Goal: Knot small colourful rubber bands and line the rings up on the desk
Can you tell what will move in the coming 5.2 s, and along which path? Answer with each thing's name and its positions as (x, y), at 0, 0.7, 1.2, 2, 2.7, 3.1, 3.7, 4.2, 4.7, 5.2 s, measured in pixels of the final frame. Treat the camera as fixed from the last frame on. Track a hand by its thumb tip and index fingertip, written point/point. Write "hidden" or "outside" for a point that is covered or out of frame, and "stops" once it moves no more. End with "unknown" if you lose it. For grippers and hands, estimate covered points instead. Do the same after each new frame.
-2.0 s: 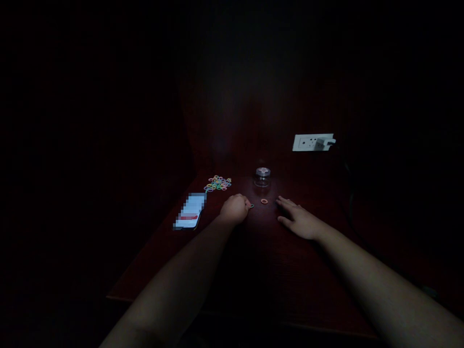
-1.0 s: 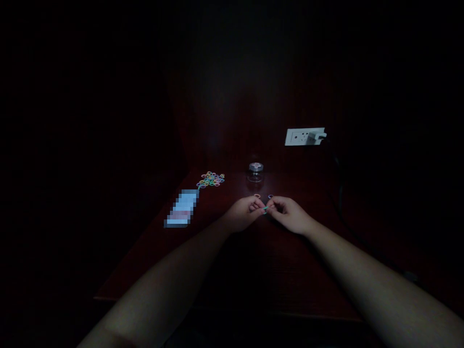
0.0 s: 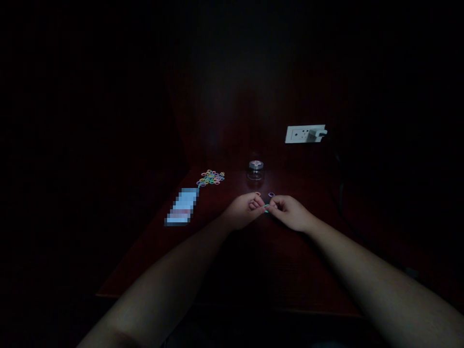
right hand: (266, 208)/(275, 213) (269, 211)/(269, 212) (269, 204)/(272, 210) (269, 204)/(270, 209) (268, 209)/(264, 202) (267, 207)/(264, 202) (268, 206)/(266, 206) (268, 206)/(268, 207) (272, 201)/(273, 203) (275, 196)/(277, 199)

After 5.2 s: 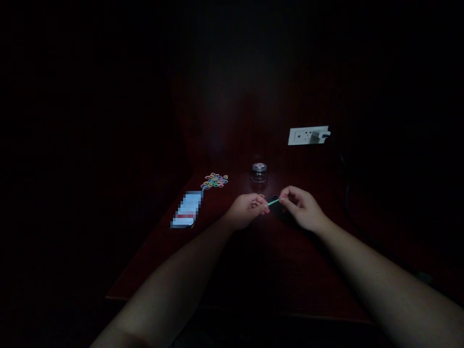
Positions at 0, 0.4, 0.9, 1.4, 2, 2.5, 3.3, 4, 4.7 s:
right hand: (279, 198)/(282, 201) (274, 206)/(275, 209) (273, 206)/(274, 207) (273, 206)/(274, 211) (275, 204)/(275, 210) (275, 204)/(277, 210) (277, 200)/(277, 210) (272, 210)/(275, 214) (273, 209)/(276, 215)

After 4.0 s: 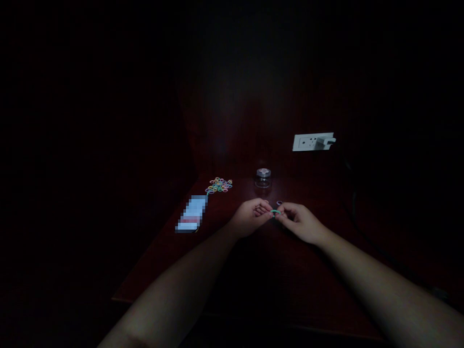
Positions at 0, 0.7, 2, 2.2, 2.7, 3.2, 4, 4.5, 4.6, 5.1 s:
left hand: (276, 215)/(272, 211) (273, 217)/(269, 218) (271, 214)/(269, 217) (272, 214)/(269, 216) (274, 217)/(271, 215) (272, 220)/(268, 220) (269, 217)/(267, 217) (271, 218)/(269, 221) (271, 219)/(270, 223) (270, 214)/(269, 219)

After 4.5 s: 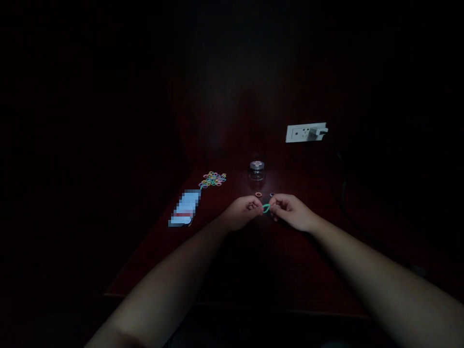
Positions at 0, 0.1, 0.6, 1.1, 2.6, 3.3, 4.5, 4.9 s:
green rubber band: (266, 208) (267, 209) (265, 206) (267, 207) (244, 195) (244, 195) (255, 198) (263, 203)
left hand: (264, 209)/(263, 213) (264, 211)/(264, 214) (263, 206)/(263, 210) (266, 211)/(263, 212) (242, 196)/(240, 199) (244, 197)/(241, 200) (254, 199)/(253, 201) (261, 203)/(261, 205)
right hand: (268, 209)/(270, 211) (269, 208)/(271, 211) (267, 209)/(270, 211) (269, 207)/(272, 210) (274, 207)/(271, 194) (282, 202)/(282, 191) (262, 209)/(260, 194) (265, 205)/(266, 211)

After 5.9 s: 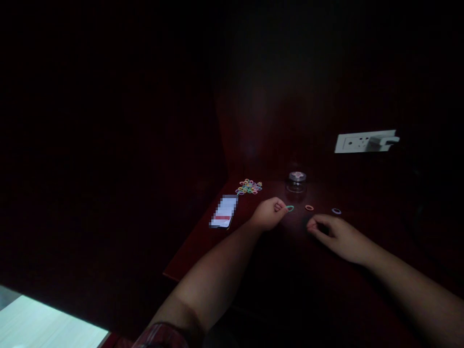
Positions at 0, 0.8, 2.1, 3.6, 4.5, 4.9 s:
green rubber band: (290, 208) (282, 205) stops
left hand: (291, 210)/(288, 211) (280, 203)/(282, 202) (271, 198)/(256, 190) (306, 216)/(304, 215) (306, 214)/(300, 213) (305, 217)/(306, 213)
right hand: (309, 226)/(309, 232) (306, 239)/(301, 232) (306, 240)/(301, 233) (312, 216)/(312, 218) (313, 218)/(307, 216) (313, 217)/(308, 217)

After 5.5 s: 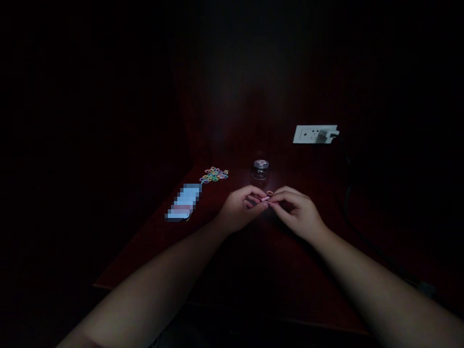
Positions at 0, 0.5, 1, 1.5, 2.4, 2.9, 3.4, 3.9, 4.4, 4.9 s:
left hand: (269, 205)/(267, 198) (269, 204)/(267, 201) (269, 205)/(267, 204) (267, 205)/(266, 208) (270, 207)/(268, 205) (268, 206)/(265, 203) (270, 206)/(266, 203) stops
right hand: (273, 203)/(268, 203) (273, 204)/(270, 202) (272, 204)/(269, 205) (273, 201)/(273, 207) (270, 210)/(273, 211) (270, 215)/(270, 206) (271, 212)/(270, 200) (272, 211)/(269, 203) (272, 206)/(271, 201) (273, 205)/(271, 201)

